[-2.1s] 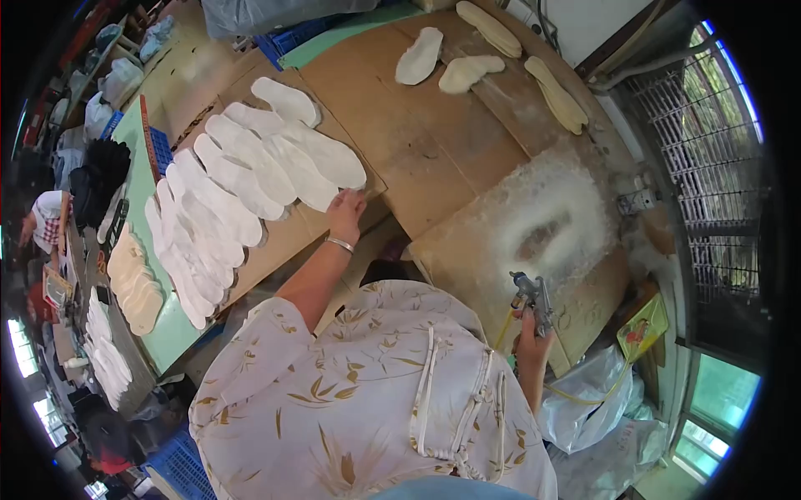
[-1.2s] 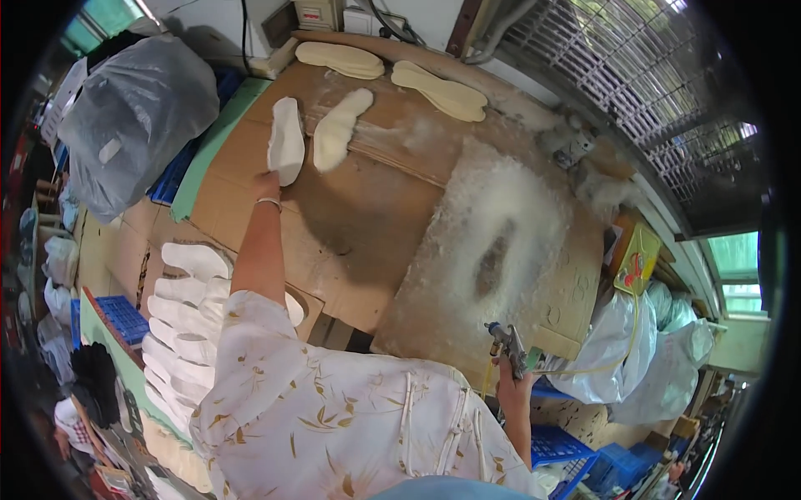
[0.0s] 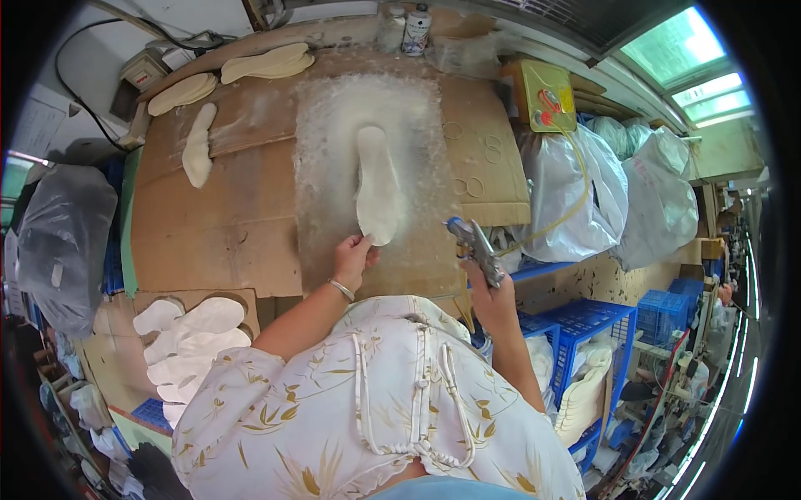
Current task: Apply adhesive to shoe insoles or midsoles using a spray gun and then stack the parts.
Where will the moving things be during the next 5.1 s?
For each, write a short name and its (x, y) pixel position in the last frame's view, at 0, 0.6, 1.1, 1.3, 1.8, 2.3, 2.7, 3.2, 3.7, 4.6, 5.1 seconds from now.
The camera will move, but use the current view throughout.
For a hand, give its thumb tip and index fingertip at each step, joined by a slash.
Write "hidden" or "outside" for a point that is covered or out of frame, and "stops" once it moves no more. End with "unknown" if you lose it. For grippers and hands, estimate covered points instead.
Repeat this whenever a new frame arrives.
metal spray gun: (476, 247) (439, 194) (442, 192) (442, 189) (436, 206) (431, 222) (440, 225) (437, 235) (433, 253) (433, 271) (427, 288)
right hand: (469, 268)/(468, 262) (433, 210)/(442, 209) (436, 208)/(445, 210) (437, 208)/(446, 208) (432, 226)/(443, 225) (431, 240)/(442, 236) (436, 243)/(446, 240) (432, 255)/(442, 250) (432, 272)/(442, 265) (432, 291)/(440, 283) (429, 305)/(438, 297)

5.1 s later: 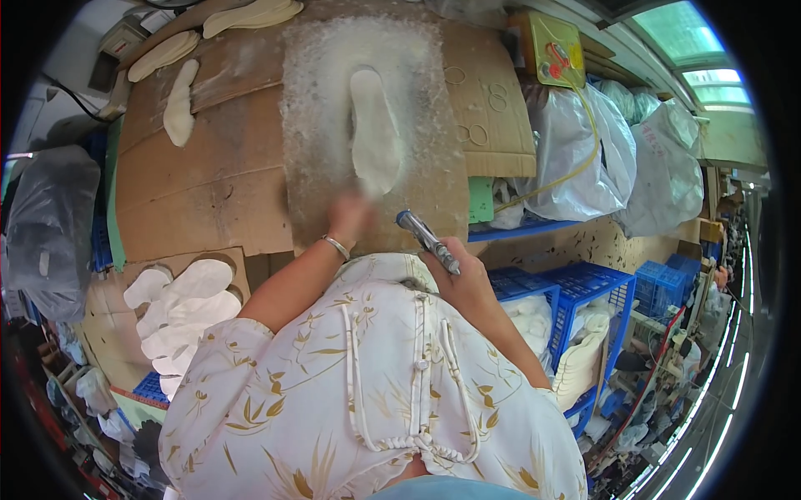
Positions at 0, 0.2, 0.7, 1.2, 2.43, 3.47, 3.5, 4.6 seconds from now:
metal spray gun: (428, 240) (447, 235) (455, 206) (490, 189) (381, 213) (348, 257) (346, 259) (372, 231)
white fleece insole: (374, 132) (375, 132) (375, 132) (350, 85) (186, 412) (247, 484) (245, 484) (280, 449)
left hand: (369, 197)/(372, 201) (369, 196)/(373, 201) (369, 192)/(372, 195) (322, 108)/(330, 105) (189, 441)/(187, 438) outside/(250, 499) outside/(248, 499) (304, 418)/(307, 414)
right hand: (430, 258)/(440, 249) (442, 255)/(451, 248) (452, 225)/(460, 215) (485, 206)/(479, 208) (391, 224)/(394, 227) (359, 265)/(368, 262) (355, 267)/(365, 264) (383, 246)/(386, 245)

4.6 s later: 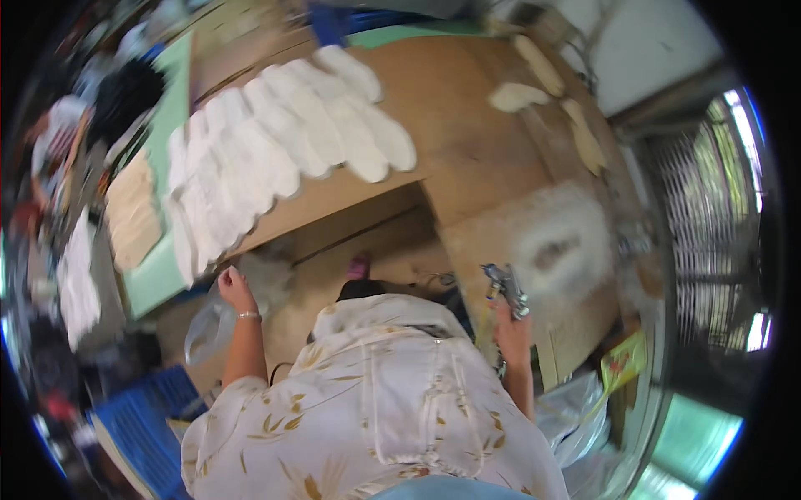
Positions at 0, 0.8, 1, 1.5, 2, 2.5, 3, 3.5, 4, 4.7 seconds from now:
metal spray gun: (508, 289) (538, 330) (533, 320) (534, 335) (526, 367) (525, 384) (579, 359) (589, 321) (592, 315) (580, 320)
cream-white fleece insole: (517, 96) (518, 97) (529, 96) (581, 101) (631, 171) (571, 259) (552, 261) stops
left hand: (231, 267)/(233, 269) (489, 101)/(483, 101) (506, 86)/(501, 85) (595, 80)/(589, 77) (635, 145)/(639, 141) (522, 269)/(528, 268) (499, 278)/(498, 268) (497, 276)/(493, 279) stops
right hand: (502, 302)/(495, 304) (532, 333)/(527, 331) (528, 322)/(523, 321) (526, 336)/(520, 337) (518, 369)/(516, 367) (516, 386)/(512, 383) (570, 363)/(569, 355) (580, 325)/(576, 330) (584, 318)/(581, 323) (573, 324)/(570, 330)

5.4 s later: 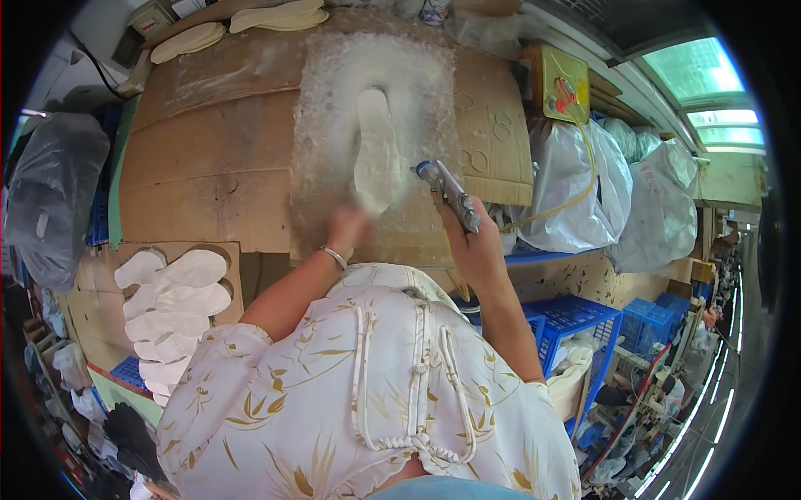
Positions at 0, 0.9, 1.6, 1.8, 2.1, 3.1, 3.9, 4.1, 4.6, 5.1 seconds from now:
metal spray gun: (448, 192) (451, 216) (441, 235) (439, 244) (434, 254) (459, 162) (490, 136) (491, 142) stops
cream-white fleece insole: (376, 150) (376, 150) (376, 150) (376, 151) (376, 151) (380, 150) (350, 77) (312, 114) (209, 331) (254, 452)
left hand: (366, 211)/(368, 215) (366, 210)/(367, 213) (365, 211)/(367, 213) (365, 211)/(366, 213) (365, 211)/(366, 213) (367, 212)/(369, 216) (314, 103)/(318, 93) (243, 174)/(251, 146) (213, 410)/(201, 388) (262, 459)/(254, 451)
right hand: (446, 212)/(454, 209) (445, 236)/(453, 234) (439, 254)/(446, 249) (438, 263)/(445, 257) (434, 271)/(441, 264) (457, 182)/(464, 181) (504, 141)/(506, 141) (478, 196)/(482, 203) (454, 217)/(448, 213) (372, 275)/(369, 272)

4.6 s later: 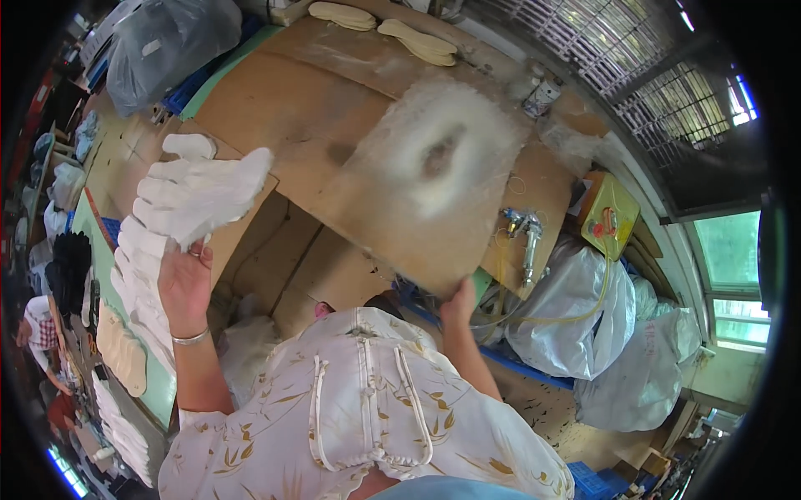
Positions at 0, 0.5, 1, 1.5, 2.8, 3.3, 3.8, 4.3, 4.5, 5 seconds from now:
cream-white fleece insole: (222, 196) (163, 320) (183, 332) (165, 296) (151, 332) stops
glue-coated cardboard sheet: (423, 185) (446, 149) stops
left hand: (169, 250)/(177, 228) (164, 335)/(164, 323) (182, 368)/(181, 363) (189, 337)/(190, 335) (228, 376)/(231, 372) (278, 438)/(281, 435) (273, 485)/(282, 479) (248, 486)/(250, 486) (228, 486)/(231, 486) (165, 462)/(159, 456)
right hand: (462, 276)/(459, 271) (367, 271)/(366, 270) (202, 263)/(192, 293) (155, 237)/(159, 261) (162, 298)/(170, 298) (240, 308)/(248, 306) (241, 367)/(244, 362) (188, 418)/(197, 416) (193, 417)/(201, 411) (256, 436)/(266, 428)

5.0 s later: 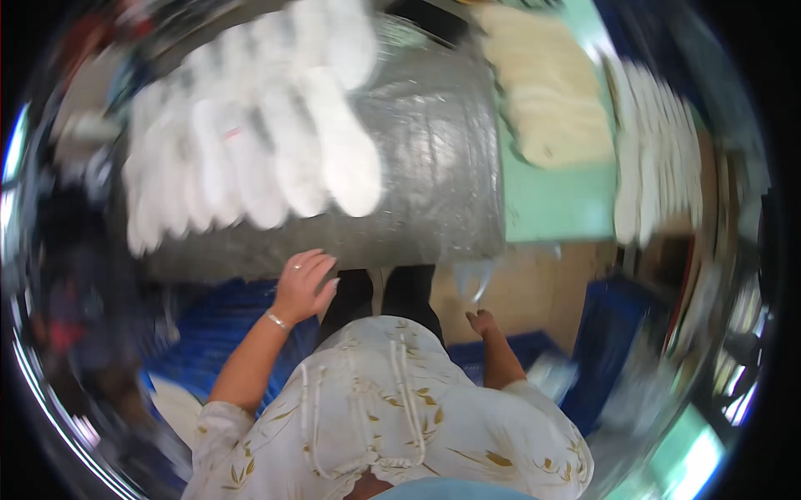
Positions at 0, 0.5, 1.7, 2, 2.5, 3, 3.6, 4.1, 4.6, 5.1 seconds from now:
bunch of beige insoles: (546, 90) (546, 90) (546, 90) (546, 90) (557, 93) (552, 82) (559, 113) (556, 111) (554, 114) (555, 132)
left hand: (334, 283)/(337, 263) (316, 289)/(329, 264) (321, 267)/(328, 256) (317, 258)/(326, 242) (319, 249)/(320, 229) (320, 250)/(320, 229) (541, 165)/(557, 112) (540, 147)/(551, 113) (544, 150)/(564, 102) (545, 152)/(572, 104)
right hand: (469, 319)/(480, 317) (419, 367)/(424, 374) (440, 278)/(444, 275) (459, 293)/(460, 289) (558, 165)/(580, 113) (562, 143)/(566, 108) (558, 161)/(562, 125) (562, 119)/(556, 106) (550, 90)/(548, 72) (550, 62)/(556, 34)

